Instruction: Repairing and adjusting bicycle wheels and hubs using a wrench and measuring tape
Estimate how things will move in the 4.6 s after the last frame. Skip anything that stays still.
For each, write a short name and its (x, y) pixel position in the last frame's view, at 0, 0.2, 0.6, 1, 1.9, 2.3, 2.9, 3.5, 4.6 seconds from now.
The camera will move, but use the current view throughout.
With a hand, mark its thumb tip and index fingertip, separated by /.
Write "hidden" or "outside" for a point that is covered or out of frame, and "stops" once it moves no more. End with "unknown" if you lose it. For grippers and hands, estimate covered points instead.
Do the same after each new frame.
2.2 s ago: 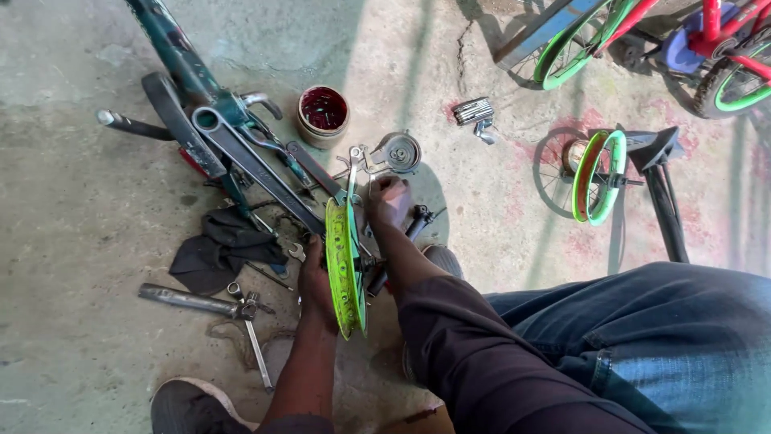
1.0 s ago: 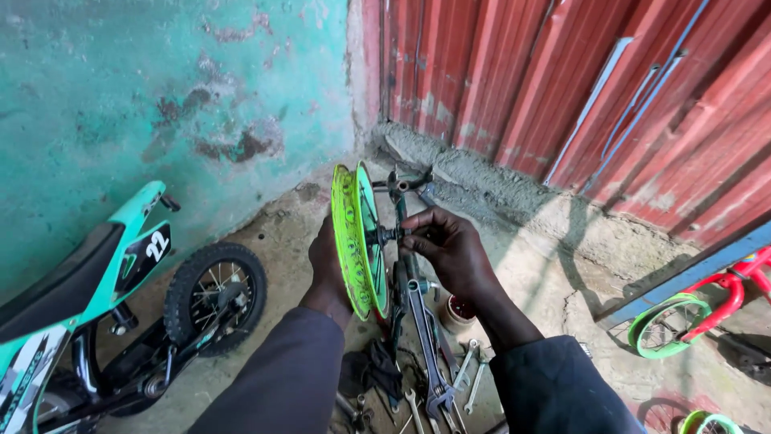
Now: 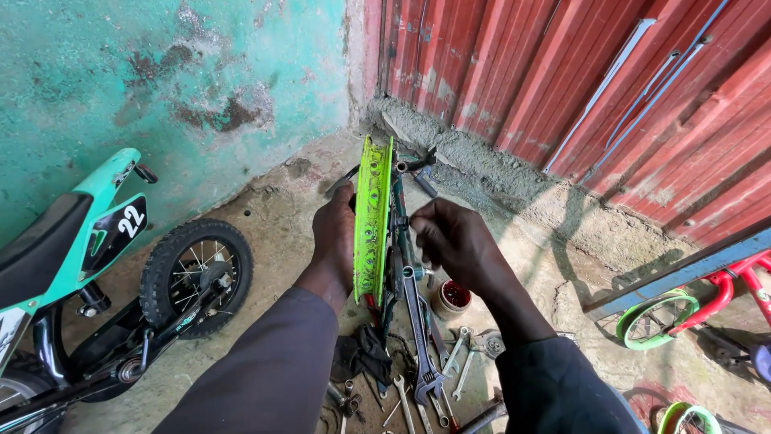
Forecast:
lime green bicycle wheel rim: (375, 222) (374, 221) (371, 220) (370, 220) (369, 229) (381, 233) (389, 229) (389, 235) (371, 229)
left hand: (357, 190)/(368, 202) (359, 188)/(371, 202) (359, 184)/(370, 201) (355, 183)/(364, 199) (352, 188)/(372, 208) (356, 189)/(384, 211) (352, 174)/(389, 206) (369, 181)/(388, 212) (360, 203)/(368, 212)
right hand: (412, 226)/(412, 227) (414, 221)/(413, 233) (417, 259)/(421, 232) (416, 263)/(415, 237) (413, 240)/(420, 236) (436, 219)/(431, 268) (415, 243)/(421, 231) (413, 245)/(410, 249) (415, 239)/(416, 249)

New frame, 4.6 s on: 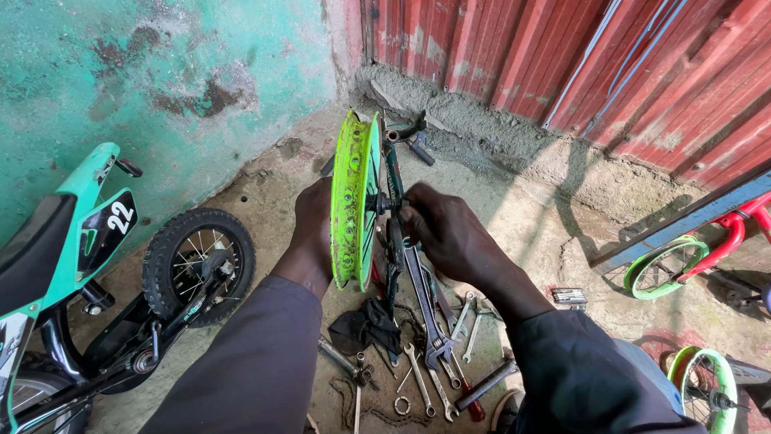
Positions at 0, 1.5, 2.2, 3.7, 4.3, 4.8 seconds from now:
lime green bicycle wheel rim: (357, 201) (399, 210) (405, 223) (406, 115) stops
left hand: (344, 175)/(353, 185) (365, 213)/(367, 210) (373, 223)/(374, 243) (384, 120)/(383, 117) (383, 119)/(382, 111) (385, 121)/(384, 110)
right hand: (401, 207)/(404, 217) (433, 213)/(429, 208) (440, 228)/(437, 219) (426, 115)/(428, 110) stops

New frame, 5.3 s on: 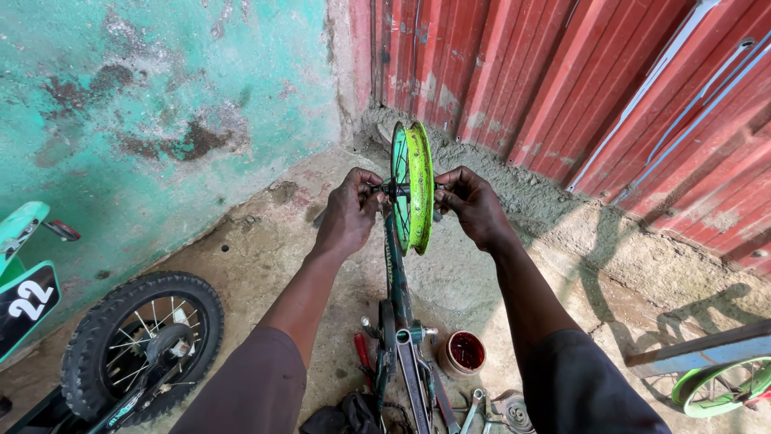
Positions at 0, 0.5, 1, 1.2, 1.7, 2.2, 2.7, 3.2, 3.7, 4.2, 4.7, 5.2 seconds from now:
left hand: (376, 195)/(376, 182) (374, 191)/(374, 187) (375, 190)/(374, 187) (380, 197)/(374, 185) (373, 199)/(371, 185) (369, 187)/(374, 197) (366, 188)/(371, 212) (361, 183)/(369, 204) (366, 186)/(376, 205) (368, 186)/(376, 197) (373, 187)/(376, 197) (376, 187)/(376, 197)

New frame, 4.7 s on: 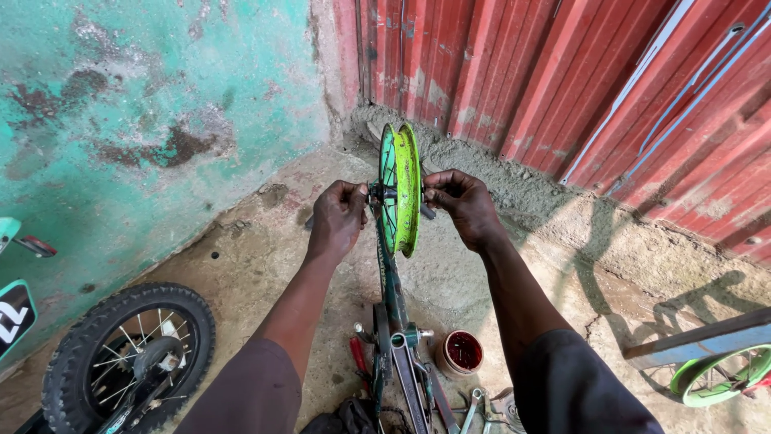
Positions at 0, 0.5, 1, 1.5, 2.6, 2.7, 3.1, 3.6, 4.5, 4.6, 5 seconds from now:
right hand: (424, 192)/(424, 183) (422, 193)/(422, 183) (422, 189)/(423, 189) (445, 171)/(430, 226) (426, 177)/(420, 216) (429, 173)/(421, 217) (424, 182)/(419, 211) (423, 181)/(417, 210) (422, 186)/(419, 202) (423, 186)/(416, 202) (423, 184)/(411, 199)

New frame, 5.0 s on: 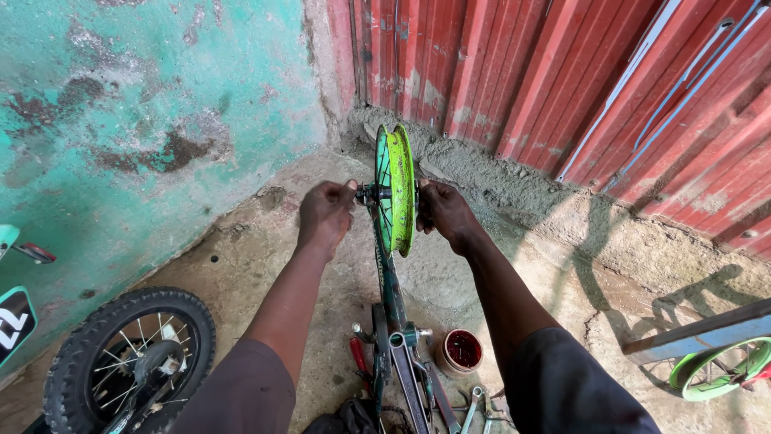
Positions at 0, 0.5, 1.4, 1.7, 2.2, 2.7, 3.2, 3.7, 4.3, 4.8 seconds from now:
lime green bicycle wheel rim: (395, 190) (395, 189) hidden hidden hidden (397, 208) (389, 192) stops
silver combination wrench: hidden hidden outside outside outside (433, 413) (487, 220) (436, 212) (429, 206) (454, 235)
left hand: (353, 180)/(353, 187) (359, 193)/(361, 187) (419, 391)/(420, 388) outside outside (367, 303)/(363, 298) (343, 198)/(348, 196) (352, 191)/(355, 184) stops
right hand: (419, 182)/(407, 197) (424, 177)/(416, 202) (442, 358)/(440, 364) outside outside (355, 355)/(353, 304) (482, 209)/(458, 232) (434, 212)/(423, 247) (420, 201)/(408, 232) (430, 204)/(428, 224)

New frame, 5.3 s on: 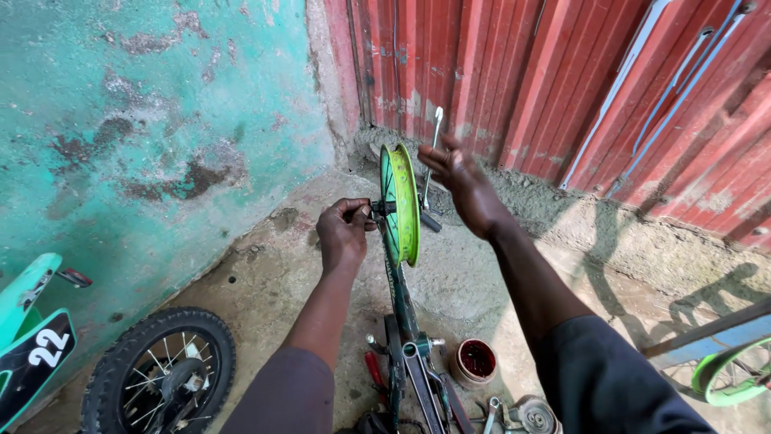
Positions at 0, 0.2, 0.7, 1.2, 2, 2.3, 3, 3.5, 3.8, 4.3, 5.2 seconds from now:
silver combination wrench: (431, 157) (423, 200) (447, 247) (437, 157) (432, 210) (425, 209) (425, 218) (432, 220) (461, 227) (384, 148) (329, 214)
left hand: (365, 207)/(368, 200) (365, 208)/(366, 202) (366, 207)/(367, 200) (364, 208)/(366, 201) (364, 209)/(365, 203) (364, 209)/(366, 203) (366, 207)/(369, 202) (367, 205)/(368, 199) (364, 204)/(368, 200) (378, 138)/(396, 144) (335, 216)/(341, 209)
right hand: (459, 152)/(444, 136) (440, 186)/(425, 178) (436, 236)/(434, 248) (462, 159)/(453, 137) (414, 217)/(417, 198) (415, 216)/(424, 212) (430, 218)/(423, 245) (432, 218)/(428, 258) (460, 217)/(448, 246) (397, 155)/(391, 146) (445, 219)/(441, 235)

